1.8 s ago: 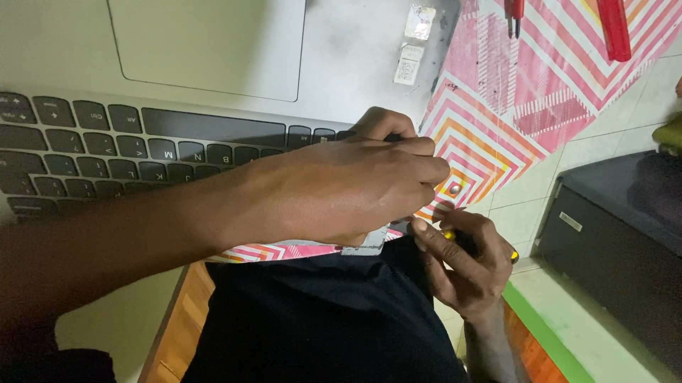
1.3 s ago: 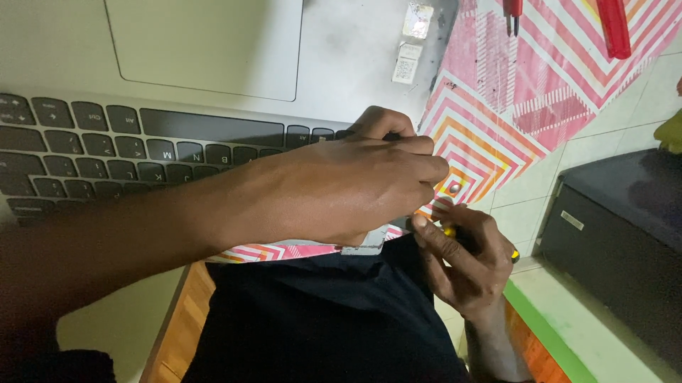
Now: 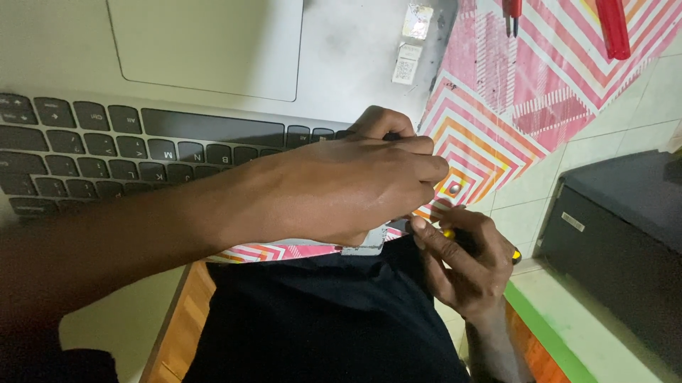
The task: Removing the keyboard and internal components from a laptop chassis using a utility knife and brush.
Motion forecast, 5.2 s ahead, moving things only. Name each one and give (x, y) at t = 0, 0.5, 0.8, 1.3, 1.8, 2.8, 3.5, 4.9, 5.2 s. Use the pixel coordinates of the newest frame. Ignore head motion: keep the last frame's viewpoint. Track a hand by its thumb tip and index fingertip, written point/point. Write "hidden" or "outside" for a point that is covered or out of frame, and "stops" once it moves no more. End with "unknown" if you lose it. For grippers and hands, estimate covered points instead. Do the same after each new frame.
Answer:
yellow and black utility knife: (456, 236) (456, 239) (456, 238) (453, 244) (455, 243) (458, 239) (518, 168) (491, 77) (491, 77)
red toothbrush: (612, 19) (612, 19) (612, 19) (612, 19) (612, 19) (612, 19) (612, 19) (583, 168) (422, 216)
silver laptop chassis with keyboard: (202, 113) (205, 113) (204, 113) (203, 114) (196, 112) (193, 106) (166, 70) (149, 75) (149, 75)
left hand: (360, 192)/(398, 210) (375, 211)/(410, 204) (365, 201)/(399, 209) (352, 250)/(426, 195) (356, 248)/(427, 185) (357, 246)/(431, 176) (436, 193)/(440, 111) (400, 63)/(410, 54) (411, 71)/(428, 66)
right hand: (421, 235)/(419, 222) (420, 238)/(413, 232) (420, 238)/(415, 228) (416, 246)/(411, 234) (419, 243)/(412, 232) (424, 246)/(418, 233) (504, 163)/(526, 135) (581, 180)/(591, 160) (432, 242)/(426, 216)

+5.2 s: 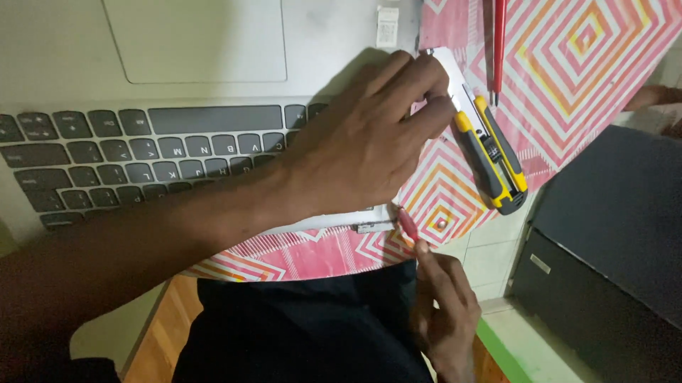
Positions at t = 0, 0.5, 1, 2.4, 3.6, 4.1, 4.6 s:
yellow and black utility knife: (480, 133) (480, 133) (480, 133) (483, 120) (417, 290) (406, 284) (408, 284)
red toothbrush: (417, 245) (392, 252) (397, 250) (644, 5) stops
left hand: (420, 125)/(435, 123) (415, 119)/(427, 120) (409, 116)/(422, 124) (402, 86)/(400, 74) (467, 71)/(461, 49) (462, 64)/(480, 39) (454, 68)/(485, 34)
right hand: (424, 269)/(420, 245) (407, 289)/(396, 252) (411, 282)/(403, 253) (482, 134)/(516, 94) (399, 309)/(427, 273) (390, 296)/(415, 259) (392, 296)/(418, 261)

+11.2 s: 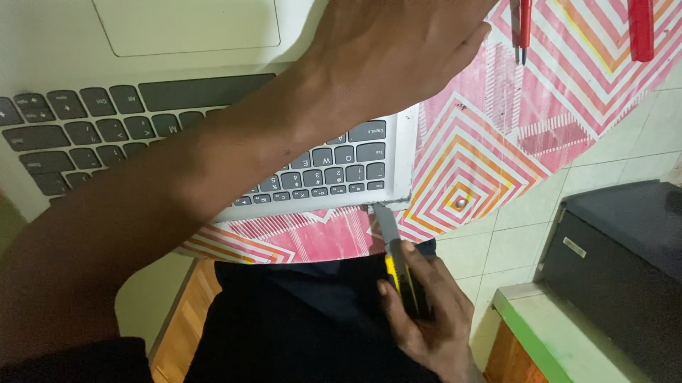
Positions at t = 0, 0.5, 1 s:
yellow and black utility knife: (399, 266) (485, 210) (508, 87)
right hand: (383, 283)/(405, 242) (461, 224)/(520, 190) (482, 111)/(521, 40)

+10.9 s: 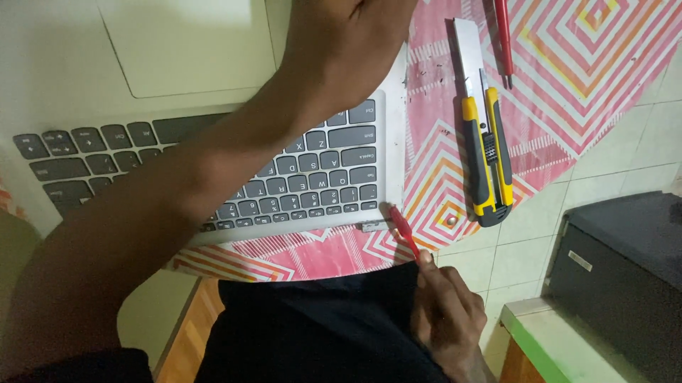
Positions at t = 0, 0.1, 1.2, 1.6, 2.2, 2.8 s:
red toothbrush: (418, 253) (416, 239) (413, 134) (425, 97) (403, 117) (615, 3)
right hand: (423, 275)/(422, 253) (421, 259)/(422, 237) (425, 190)/(426, 140) (428, 162)/(437, 106) (418, 182)/(417, 124) (614, 42)/(622, 29)

